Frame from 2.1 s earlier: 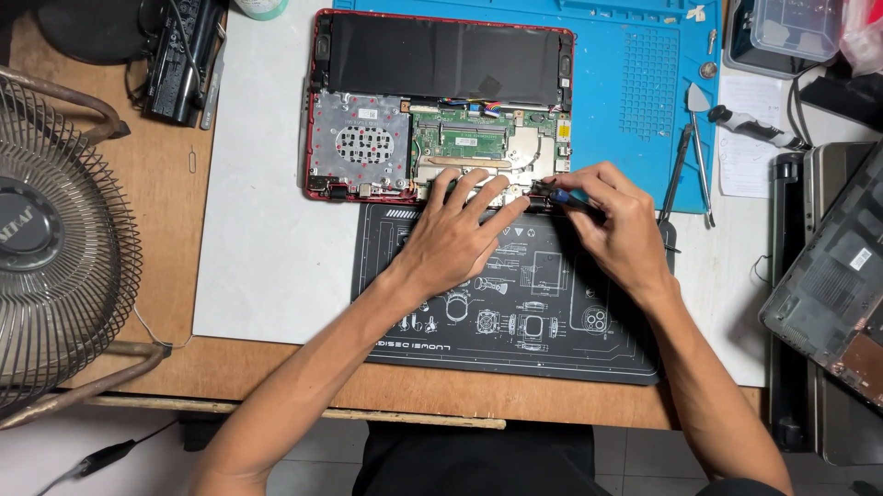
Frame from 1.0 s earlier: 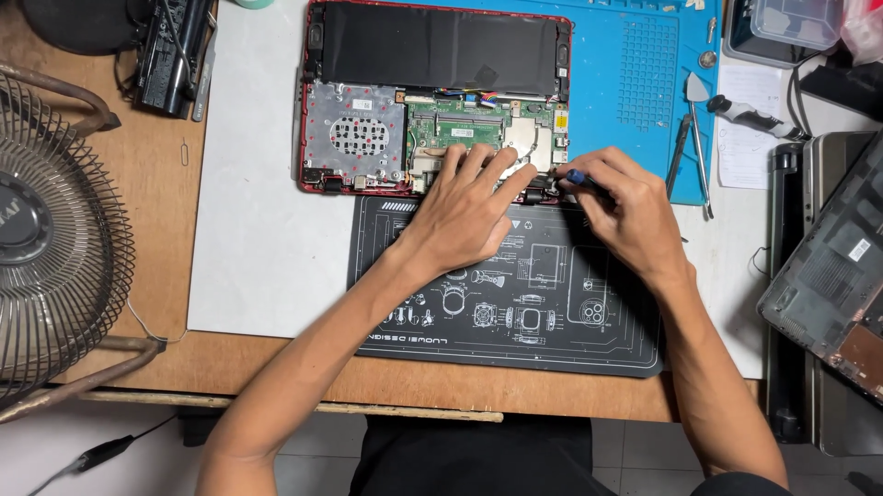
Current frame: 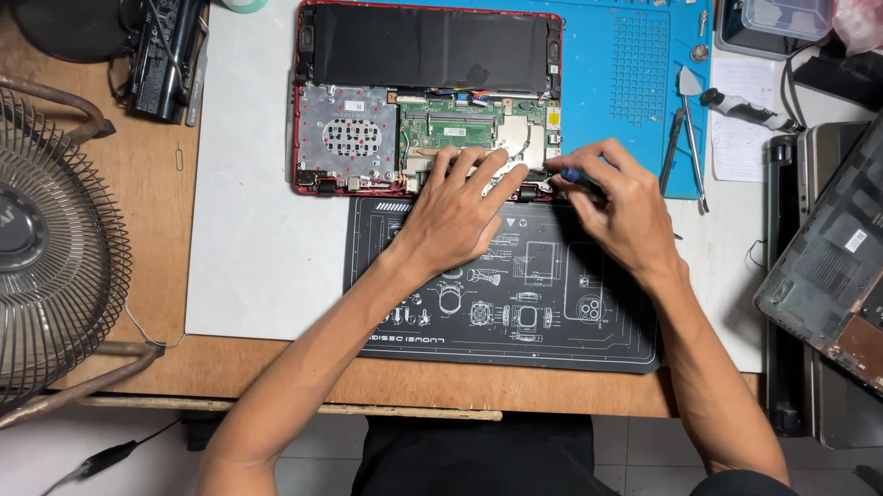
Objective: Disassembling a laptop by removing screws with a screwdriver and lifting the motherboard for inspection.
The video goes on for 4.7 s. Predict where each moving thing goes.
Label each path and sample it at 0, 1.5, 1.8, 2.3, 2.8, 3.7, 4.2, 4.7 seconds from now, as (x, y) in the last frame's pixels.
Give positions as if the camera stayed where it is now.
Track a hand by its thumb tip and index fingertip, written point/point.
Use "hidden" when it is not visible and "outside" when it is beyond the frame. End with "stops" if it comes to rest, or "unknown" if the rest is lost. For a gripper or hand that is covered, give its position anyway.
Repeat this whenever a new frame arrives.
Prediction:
black screwdriver with blue cap: (585, 183) (561, 179) (566, 173) (574, 175) (572, 182) (555, 203) stops
left hand: (486, 205)/(527, 170) (487, 197)/(512, 176) (491, 196)/(506, 181) (495, 197)/(520, 175) (496, 199)/(524, 175) (502, 200)/(523, 178) (504, 198)/(522, 174) (506, 200)/(529, 174)
right hand: (557, 179)/(549, 168) (537, 177)/(529, 167) (536, 172)/(530, 165) (545, 178)/(544, 171) (545, 186)/(540, 173) (565, 203)/(539, 185) (570, 205)/(551, 184) (570, 207)/(548, 187)

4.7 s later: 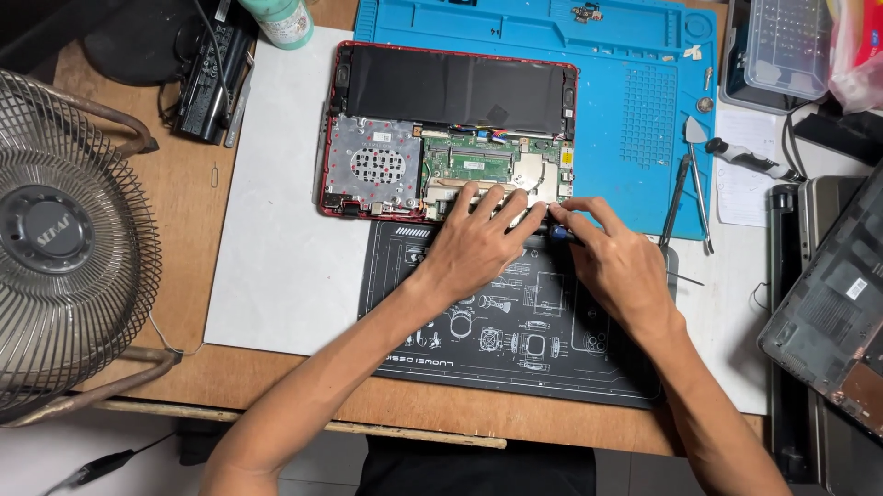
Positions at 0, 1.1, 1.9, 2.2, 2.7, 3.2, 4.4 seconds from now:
left hand: (519, 232)/(542, 209) (515, 228)/(540, 211) (327, 133)/(316, 126) (332, 143)/(326, 138) (316, 139)/(307, 128) (321, 137)/(306, 118) (331, 146)/(325, 125)
right hand: (580, 242)/(560, 222) (587, 247)/(560, 221) (534, 242)/(561, 195) (530, 242)/(553, 197) (536, 237)/(555, 196) (538, 237)/(559, 195) (538, 232)/(566, 195)

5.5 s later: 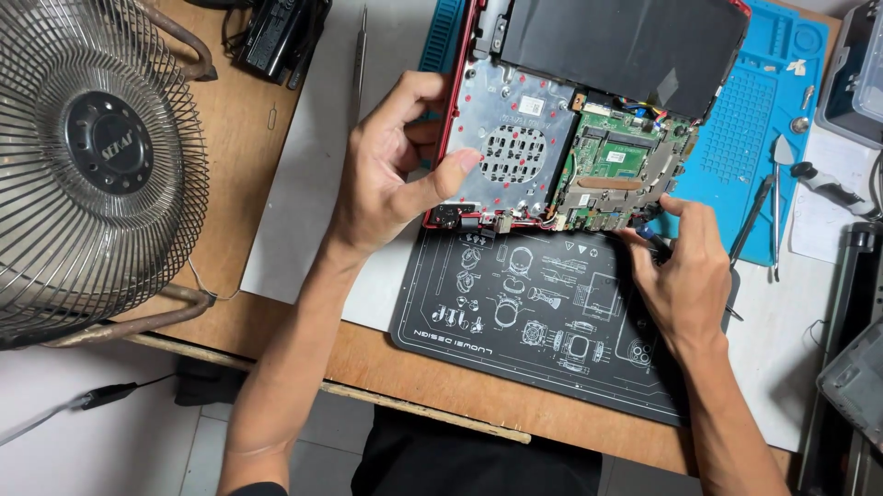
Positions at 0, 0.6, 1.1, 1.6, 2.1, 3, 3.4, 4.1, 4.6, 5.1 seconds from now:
opened red laptop: (586, 96) (564, 90) (561, 86) (563, 86) (562, 104) (558, 127) stops
black screwdriver with blue cap: (660, 245) (654, 238) (652, 239) (652, 242) (670, 238) (643, 195) (474, 159) (461, 162) (457, 166) (429, 166)
left hand: (473, 157)/(462, 111) (457, 133)/(449, 101) (453, 127)/(450, 96) (449, 121)/(452, 93) (448, 114)/(459, 77) (436, 118)/(414, 150) (432, 140)/(437, 101) (414, 142)/(441, 125) (426, 140)/(445, 124) (423, 179)/(419, 183)
right hand: (623, 226)/(665, 208) (623, 226)/(659, 205) (622, 225)/(659, 204) (615, 226)/(661, 204) (625, 232)/(678, 219) (629, 201)/(627, 172) (472, 169)/(528, 146) (461, 171)/(500, 143) (459, 174)/(494, 144) (429, 174)/(430, 116)

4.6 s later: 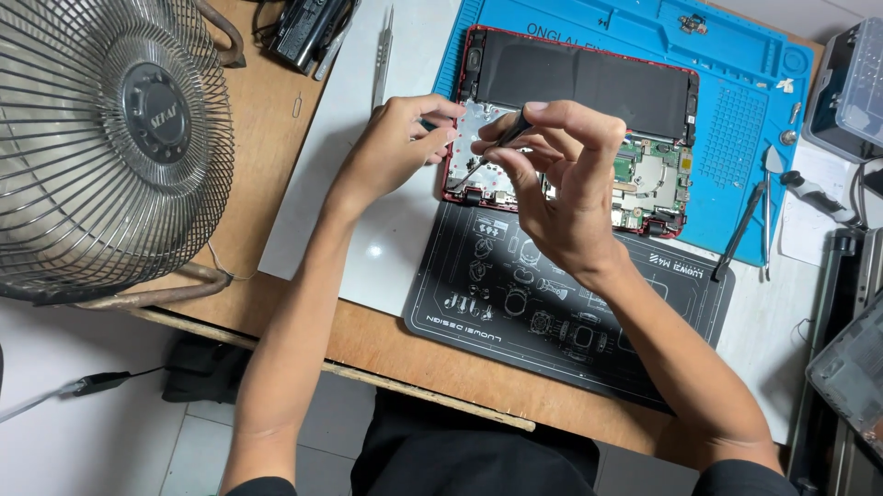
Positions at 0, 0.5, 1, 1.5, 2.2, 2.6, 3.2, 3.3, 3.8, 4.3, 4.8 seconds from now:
black screwdriver with blue cap: (498, 143) (466, 146) (499, 132) (496, 141) (494, 135) (501, 136) (491, 141) (496, 137) (488, 136) (557, 57) (565, 57)
left hand: (452, 130)/(469, 117) (448, 167)/(444, 170) (453, 190)/(458, 182) (462, 195)/(456, 188) (466, 193)/(466, 179) (469, 191)/(463, 182) (469, 191)/(463, 183) (465, 192)/(464, 179) (469, 192)/(474, 176) (459, 183)/(454, 177) (447, 141)/(448, 141)
right hand: (496, 153)/(537, 121) (463, 155)/(471, 99) (497, 139)/(541, 96) (471, 161)/(531, 115) (483, 141)/(504, 104) (485, 149)/(504, 108) (489, 142)/(497, 111) (490, 145)/(496, 105) (490, 138)/(492, 101) (555, 54)/(626, 5) (594, 16)/outside

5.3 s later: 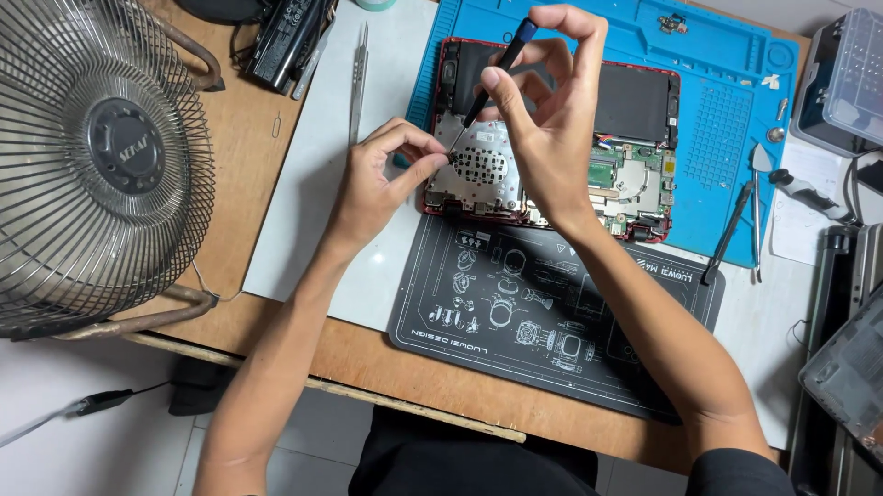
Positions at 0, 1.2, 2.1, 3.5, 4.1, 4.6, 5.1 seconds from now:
black screwdriver with blue cap: (490, 85) (450, 148) (443, 152) (444, 148) (446, 142) (459, 125) (496, 92)
left hand: (442, 156)/(443, 156) (431, 185)/(434, 178) (432, 182)/(407, 184) (431, 201)/(430, 189) (431, 201)/(428, 191) (428, 194)/(427, 191) (417, 145)/(414, 149)
right hand: (486, 71)/(541, 25) (428, 160)/(472, 123) (438, 149)/(461, 125) (434, 156)/(459, 124) (448, 145)/(463, 117) (459, 124)/(488, 81) (502, 66)/(559, 30)

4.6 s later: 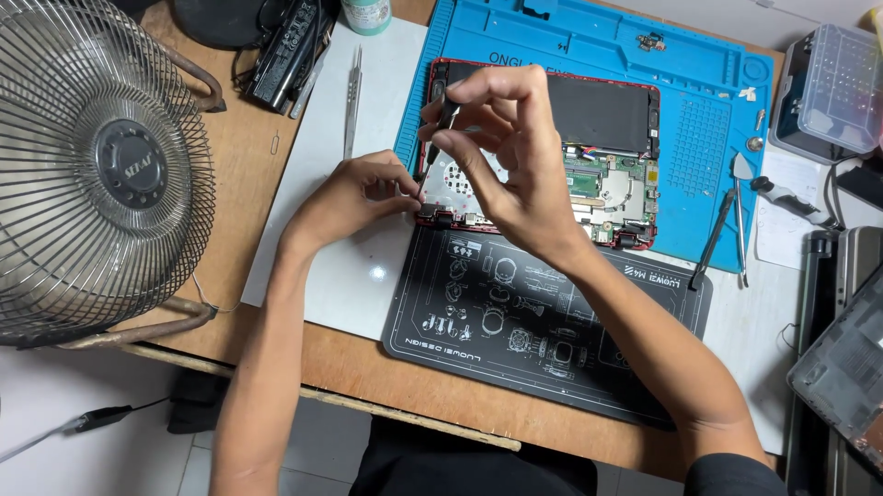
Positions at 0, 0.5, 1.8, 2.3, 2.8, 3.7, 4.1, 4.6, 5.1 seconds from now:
opened red laptop: (538, 153) (538, 153) (546, 158) (545, 158) (544, 155) (554, 153) (557, 151) (553, 145) (551, 147)
black screwdriver with blue cap: (439, 138) (473, 108) (546, 68) (663, 198) (669, 223) (860, 265) (757, 203) (697, 209) (709, 210)
left hand: (420, 206)/(418, 202) (407, 159)/(404, 162) (422, 157)/(409, 147) (452, 187)/(433, 156) (457, 190)/(441, 155) (435, 167)/(419, 151) (438, 169)/(421, 148) stops
right hand: (440, 137)/(463, 98) (478, 84)/(527, 50) (547, 82)/(538, 40) (646, 198)/(662, 176) (657, 217)/(661, 208) (851, 235)/(811, 209) (724, 224)/(724, 202) (672, 224)/(671, 225) (669, 226)/(677, 237)

